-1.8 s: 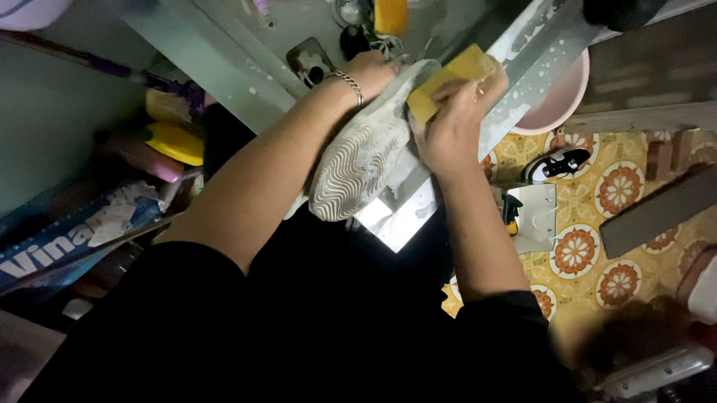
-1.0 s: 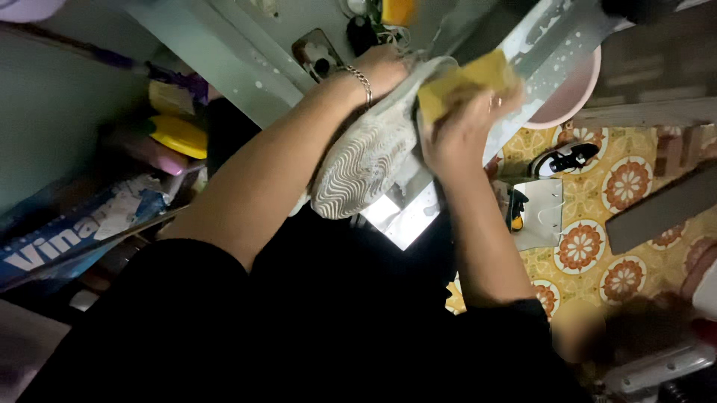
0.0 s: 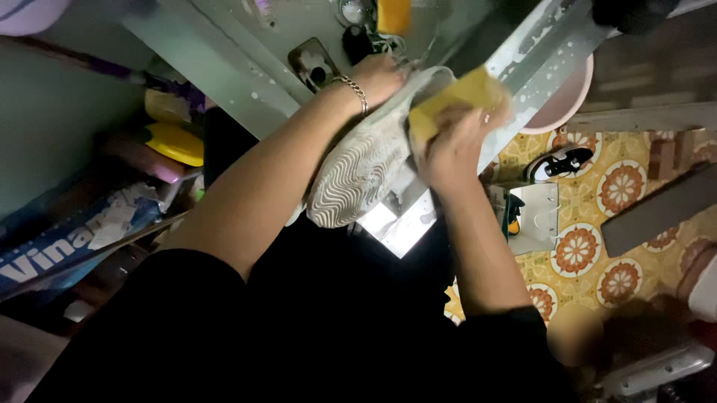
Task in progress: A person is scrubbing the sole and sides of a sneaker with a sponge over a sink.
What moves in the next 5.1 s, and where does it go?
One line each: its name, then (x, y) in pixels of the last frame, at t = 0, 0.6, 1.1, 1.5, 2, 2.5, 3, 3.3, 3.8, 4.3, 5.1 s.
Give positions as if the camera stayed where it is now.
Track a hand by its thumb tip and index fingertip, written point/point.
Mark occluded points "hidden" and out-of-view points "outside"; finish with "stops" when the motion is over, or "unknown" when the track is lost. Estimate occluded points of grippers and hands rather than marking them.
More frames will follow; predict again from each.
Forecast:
yellow rectangular sponge: (453, 103) (442, 120) (448, 116) (451, 112) (462, 102) (448, 128) (455, 98) (446, 122) (456, 89) (446, 119) (445, 130)
left hand: (405, 74)/(393, 91) (424, 71)/(414, 80) (421, 65)/(398, 92) (424, 66)/(402, 90) (426, 61)/(393, 88) (421, 65)/(421, 81) (424, 63)/(396, 91) (411, 67)/(393, 88) (421, 61)/(396, 91) (414, 68)/(403, 88) (428, 61)/(395, 95)
right hand: (410, 122)/(444, 117) (403, 141)/(432, 133) (407, 136)/(439, 137) (410, 129)/(442, 131) (423, 117)/(453, 119) (406, 146)/(441, 146) (411, 117)/(477, 109) (408, 141)/(437, 138) (415, 116)/(444, 109) (409, 137)/(438, 133) (407, 147)/(436, 148)

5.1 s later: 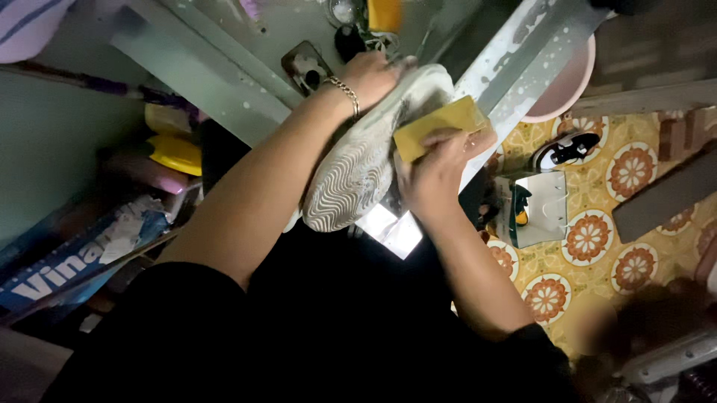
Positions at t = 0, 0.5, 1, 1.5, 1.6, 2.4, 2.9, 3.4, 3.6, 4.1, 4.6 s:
white sneaker with wavy tread: (365, 151) (369, 148) (379, 144) (377, 144) (378, 145) (380, 147) (379, 143) stops
yellow rectangular sponge: (438, 127) (453, 117) (495, 123) (492, 121) (491, 121) (485, 119) (487, 117) stops
left hand: (418, 57)/(387, 93) (416, 50)/(382, 76) (407, 124)/(393, 107) (371, 106)/(402, 89) (395, 118)/(398, 86) (402, 112)/(398, 87) (402, 116)/(392, 85) (401, 109)/(399, 94) (403, 106)/(389, 101) (402, 127)/(393, 110) (396, 113)/(389, 105)
right hand: (400, 147)/(430, 146) (424, 133)/(448, 133) (475, 134)/(501, 129) (470, 128)/(498, 128) (466, 129)/(499, 128) (473, 125)/(503, 130) (467, 121)/(500, 127) (468, 119)/(500, 126) stops

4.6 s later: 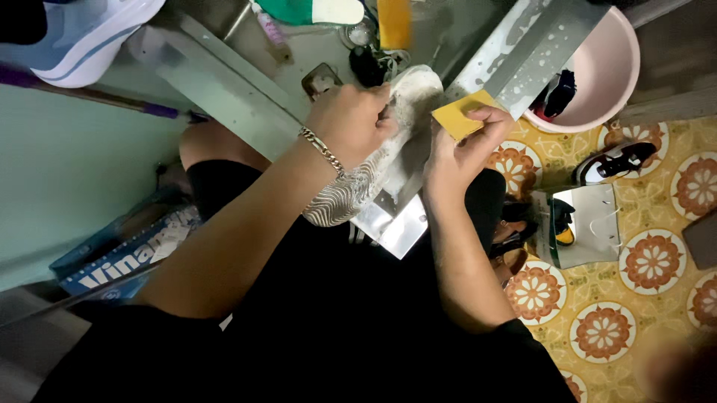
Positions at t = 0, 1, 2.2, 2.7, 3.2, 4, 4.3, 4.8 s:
white sneaker with wavy tread: (375, 148) (375, 148) (368, 151) (368, 151) (367, 152) (363, 153) (360, 156) (369, 156)
yellow rectangular sponge: (465, 113) (465, 113) (425, 116) (442, 110) (425, 116) (414, 107) (404, 107) (423, 133)
left hand: (385, 120)/(379, 113) (387, 116)/(385, 101) (376, 103)/(381, 105) (379, 86)/(370, 92) (411, 148)/(395, 78) (407, 147)/(385, 117) (398, 141)/(365, 59) (392, 199)/(386, 96)
right hand: (450, 119)/(479, 121) (452, 116)/(479, 122) (383, 155)/(422, 113) (413, 135)/(450, 96) (396, 139)/(459, 85) (393, 143)/(429, 106) (386, 135)/(414, 108) (399, 162)/(451, 138)

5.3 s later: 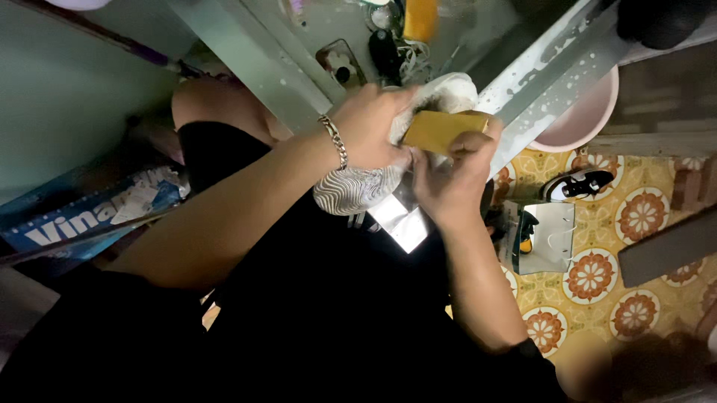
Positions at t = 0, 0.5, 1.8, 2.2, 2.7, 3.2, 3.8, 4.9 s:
white sneaker with wavy tread: (390, 148) (389, 145) (377, 151) (376, 150) (379, 149) (376, 148) (377, 150) (371, 147)
yellow rectangular sponge: (445, 131) (464, 120) (441, 113) (450, 92) (447, 115) (441, 105) (463, 76) (442, 103)
left hand: (409, 157)/(413, 108) (420, 158)/(410, 106) (409, 168)/(388, 122) (410, 163)/(409, 98) (408, 167)/(415, 85) (407, 170)/(416, 89) (413, 164)/(402, 112) (412, 161)/(392, 119)
right hand: (421, 144)/(458, 146) (438, 137)/(494, 131) (411, 132)/(455, 117) (421, 103)/(465, 103) (423, 147)/(469, 120) (424, 134)/(463, 104) (440, 85)/(485, 79) (418, 120)/(461, 105)

